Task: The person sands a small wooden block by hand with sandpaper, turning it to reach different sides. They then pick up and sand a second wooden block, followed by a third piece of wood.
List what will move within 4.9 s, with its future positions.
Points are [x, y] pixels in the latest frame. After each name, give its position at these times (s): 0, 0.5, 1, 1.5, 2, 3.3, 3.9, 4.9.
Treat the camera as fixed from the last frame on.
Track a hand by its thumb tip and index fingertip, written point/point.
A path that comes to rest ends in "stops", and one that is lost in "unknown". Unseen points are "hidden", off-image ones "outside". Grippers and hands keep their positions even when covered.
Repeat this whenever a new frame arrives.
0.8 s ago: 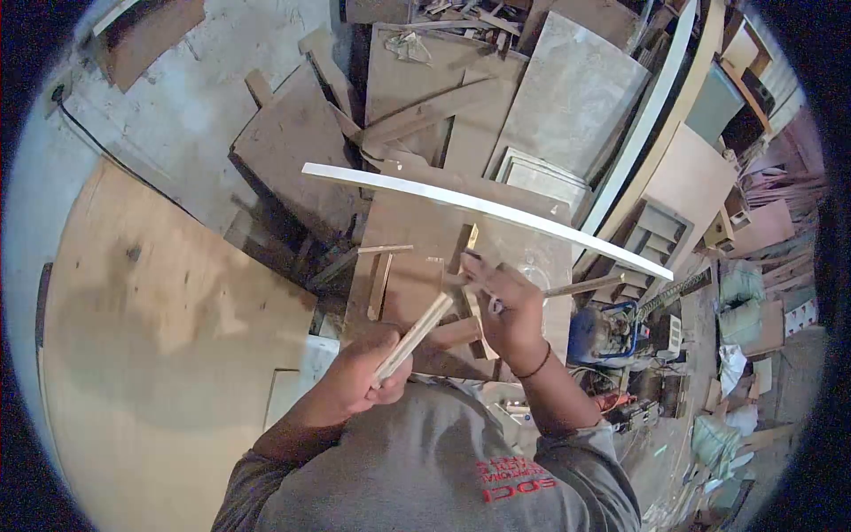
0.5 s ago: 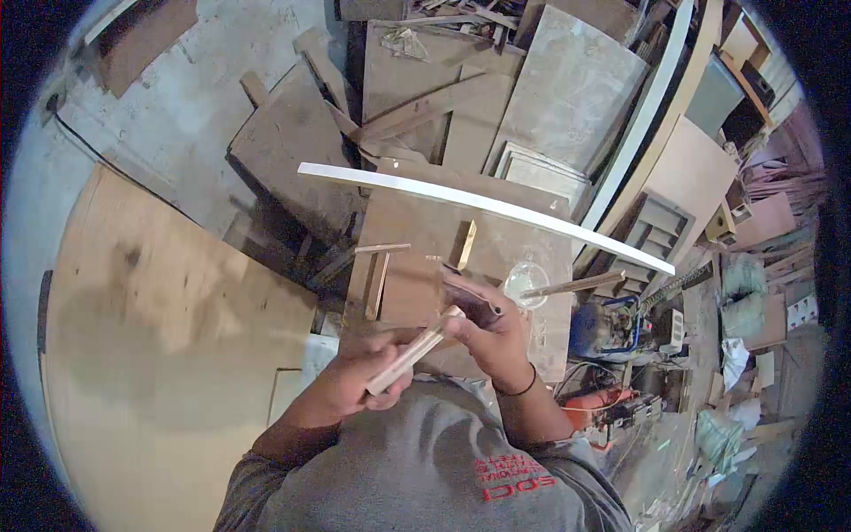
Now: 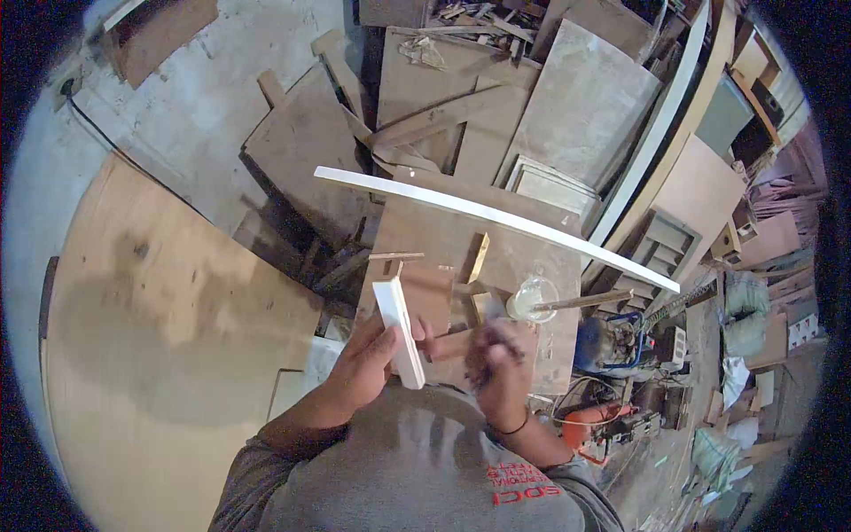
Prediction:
small wooden block with white edge: [399, 332] [415, 327] [422, 337] [414, 340] [376, 337] [351, 347] [394, 376] [386, 383]
dark red sandpaper: [495, 348] [480, 343] [425, 370] [484, 285] [432, 345] [374, 357] [355, 347] [365, 292]
left hand: [392, 329]/[418, 333] [399, 319]/[430, 302] [405, 340]/[427, 323] [400, 340]/[422, 328] [410, 349]/[388, 340] [375, 363]/[373, 355] [350, 356]/[345, 353] [394, 396]/[395, 308]
right hand: [484, 353]/[479, 328] [458, 353]/[457, 339] [422, 379]/[399, 354] [464, 292]/[472, 254] [437, 333]/[434, 322] [371, 356]/[378, 319] [399, 370]/[398, 351] [411, 376]/[368, 354]

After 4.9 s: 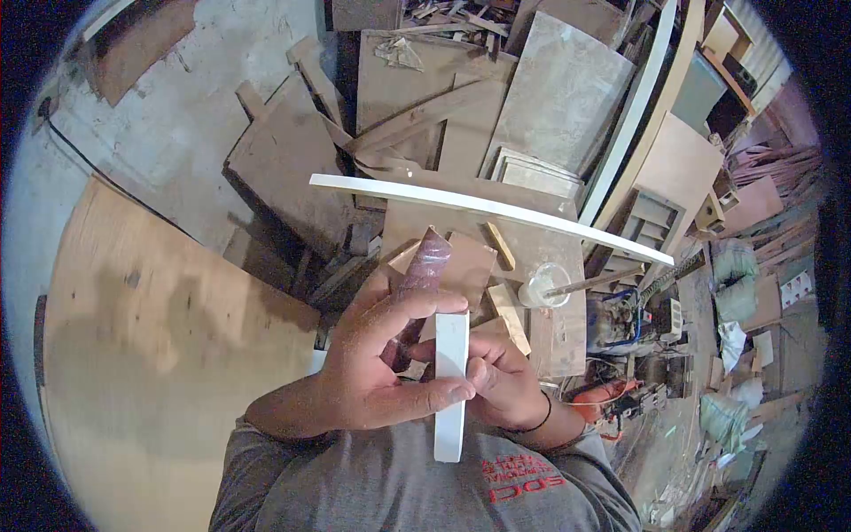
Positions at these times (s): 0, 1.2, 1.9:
small wooden block with white edge: [451, 383] [477, 354] [481, 325]
dark red sandpaper: [418, 293] [423, 295] [443, 315]
left hand: [462, 395]/[453, 305] [469, 357]/[456, 299] [443, 328]/[432, 291]
right hand: [481, 370]/[417, 358] [486, 367]/[470, 338] [486, 325]/[470, 311]

